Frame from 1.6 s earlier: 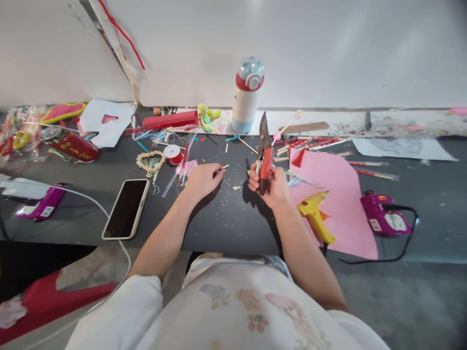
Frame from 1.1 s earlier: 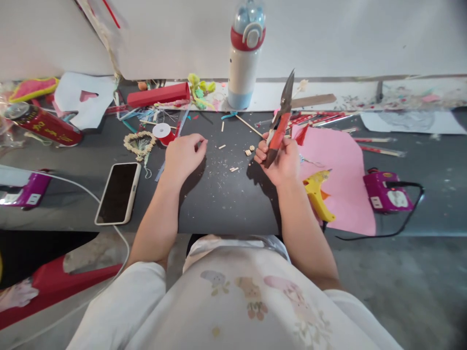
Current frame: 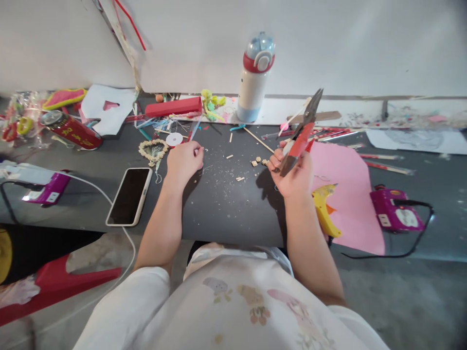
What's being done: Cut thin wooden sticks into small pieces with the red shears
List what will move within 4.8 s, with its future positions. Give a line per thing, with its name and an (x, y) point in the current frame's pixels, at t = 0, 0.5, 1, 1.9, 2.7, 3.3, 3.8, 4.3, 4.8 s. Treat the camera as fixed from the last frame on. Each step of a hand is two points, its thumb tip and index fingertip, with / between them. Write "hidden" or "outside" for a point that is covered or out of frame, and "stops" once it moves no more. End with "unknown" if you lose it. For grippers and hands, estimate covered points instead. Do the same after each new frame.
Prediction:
red-handled shears: (302, 136) (296, 141) (275, 145) (268, 146) (266, 147) (281, 142) (298, 142) (343, 149) outside
red paper roll: (174, 107) (174, 107) (174, 107) (152, 85) (111, 71) (159, 94) (157, 108) stops
left hand: (201, 149)/(200, 151) (213, 157)/(213, 162) (210, 146)/(214, 151) (132, 93)/(133, 79) (107, 88)/(94, 77) (179, 109)/(180, 103) (221, 126)/(225, 125) (258, 156)/(257, 158) (286, 212)/(279, 214)
right hand: (295, 141)/(288, 145) (290, 144)/(282, 148) (273, 150)/(263, 152) (266, 150)/(256, 155) (262, 154)/(254, 157) (275, 149)/(267, 150) (292, 146)/(284, 147) (339, 148)/(332, 145) (459, 186)/(436, 180)

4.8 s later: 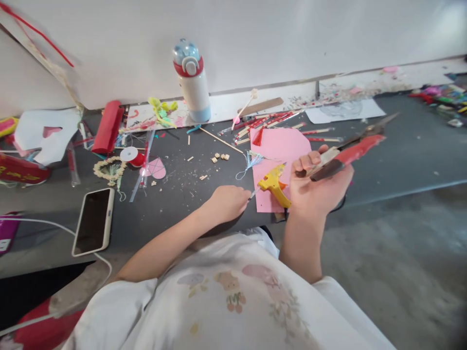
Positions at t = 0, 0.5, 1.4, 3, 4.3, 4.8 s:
red-handled shears: (350, 152) (364, 195) (318, 202) (252, 147) (228, 135) (230, 135)
pink paper sheet: (281, 165) (281, 165) (285, 161) (289, 172) stops
left hand: (246, 199)/(243, 202) (256, 215)/(255, 215) (280, 214)/(285, 196) (231, 204)/(230, 203) (165, 131)/(158, 125) (161, 128)/(159, 124)
right hand: (343, 152)/(327, 150) (351, 194)/(343, 194) (313, 204)/(305, 204) (248, 158)/(243, 160) (226, 141)/(221, 144) (229, 141)/(222, 143)

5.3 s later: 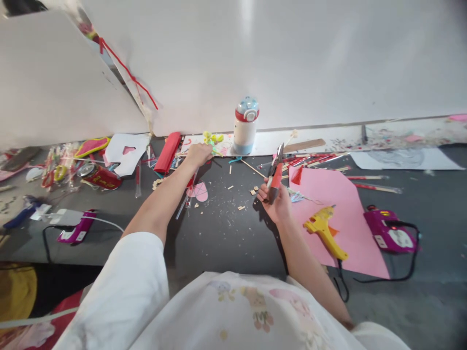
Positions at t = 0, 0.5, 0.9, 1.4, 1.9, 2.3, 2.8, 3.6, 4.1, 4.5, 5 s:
red paper roll: (169, 153) (169, 153) (161, 145) (145, 150) (144, 153) stops
left hand: (211, 156)/(208, 151) (193, 153)/(190, 149) (169, 157)/(167, 153) (162, 162)/(155, 157) (170, 158)/(174, 152) (171, 154)/(178, 147) (174, 152)/(180, 148) (178, 145)/(181, 140) (170, 148)/(177, 144) (164, 148)/(168, 140) (167, 146)/(169, 142)

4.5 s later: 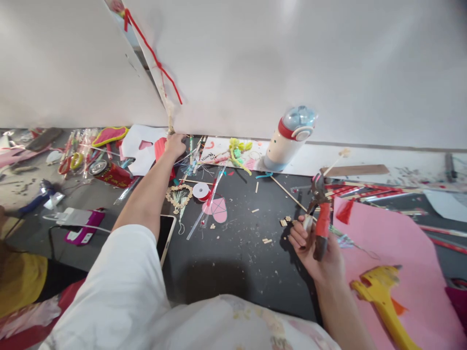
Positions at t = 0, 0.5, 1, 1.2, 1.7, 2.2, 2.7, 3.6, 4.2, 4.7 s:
red-handled shears: (323, 216) (321, 216) (321, 215) (322, 214) (321, 215) (312, 221) (322, 219) stops
short wooden stick: hidden hidden (182, 139) (183, 138) (183, 139) (187, 137) (250, 176) (270, 232) stops
left hand: (182, 146)/(187, 138) (185, 145)/(188, 140) (177, 141)/(179, 141) (182, 140)/(180, 140) (184, 141)/(178, 139) (185, 140)/(179, 139) (241, 176)/(237, 174) (261, 236)/(260, 234) (265, 238)/(263, 237) (259, 239)/(260, 238)
right hand: (315, 223)/(301, 220) (317, 223)/(301, 219) (316, 223)/(301, 219) (314, 222)/(302, 219) (317, 223)/(302, 219) (307, 227)/(297, 226) (320, 218)/(308, 229) (327, 217)/(309, 226) (324, 217)/(306, 225) (322, 215)/(306, 224)

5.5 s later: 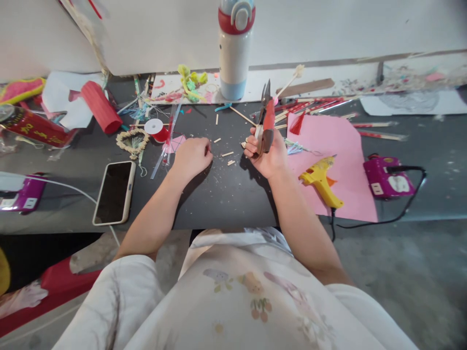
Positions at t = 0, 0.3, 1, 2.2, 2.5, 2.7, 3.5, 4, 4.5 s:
red-handled shears: (268, 118) (268, 118) (264, 118) (265, 118) (264, 118) (264, 118) (263, 119) (252, 123) (225, 152)
short wooden stick: (228, 154) (228, 154) (231, 153) (227, 147) (226, 149) (226, 149) (213, 134) (204, 125) (165, 101)
left hand: (207, 154)/(209, 155) (211, 152)/(213, 153) (231, 153)/(229, 153) (232, 152)/(233, 145) (231, 152)/(233, 141) (231, 151)/(231, 142) (223, 162)/(236, 162) (203, 123)/(201, 120) (165, 105)/(164, 104)
right hand: (264, 118)/(256, 129) (266, 116)/(256, 129) (263, 116)/(253, 129) (263, 118)/(254, 131) (262, 120)/(254, 131) (261, 122)/(253, 132) (260, 121)/(253, 132) (247, 128)/(243, 139) (221, 153)/(218, 164)

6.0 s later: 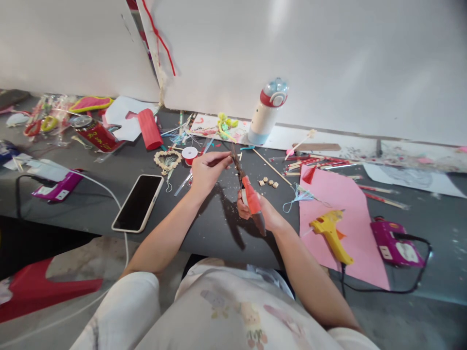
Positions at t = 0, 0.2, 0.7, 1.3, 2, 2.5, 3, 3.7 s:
red-handled shears: (248, 190) (248, 190) (247, 189) (245, 187) (245, 182) (243, 180) (246, 176) (247, 178)
short wooden stick: (235, 155) (235, 155) (235, 154) (235, 155) (243, 161) stops
left hand: (232, 158)/(231, 153) (233, 158)/(231, 153) (233, 158)/(231, 152) (233, 159)/(232, 154) (258, 188)/(255, 183) (255, 188)/(249, 181) (259, 190)/(253, 180) (260, 191)/(250, 183)
right hand: (248, 191)/(241, 200) (251, 190)/(241, 201) (253, 190)/(241, 200) (250, 207)/(238, 199) (245, 200)/(237, 184) (238, 201)/(236, 190) (240, 196)/(238, 193) (242, 198)/(242, 200)

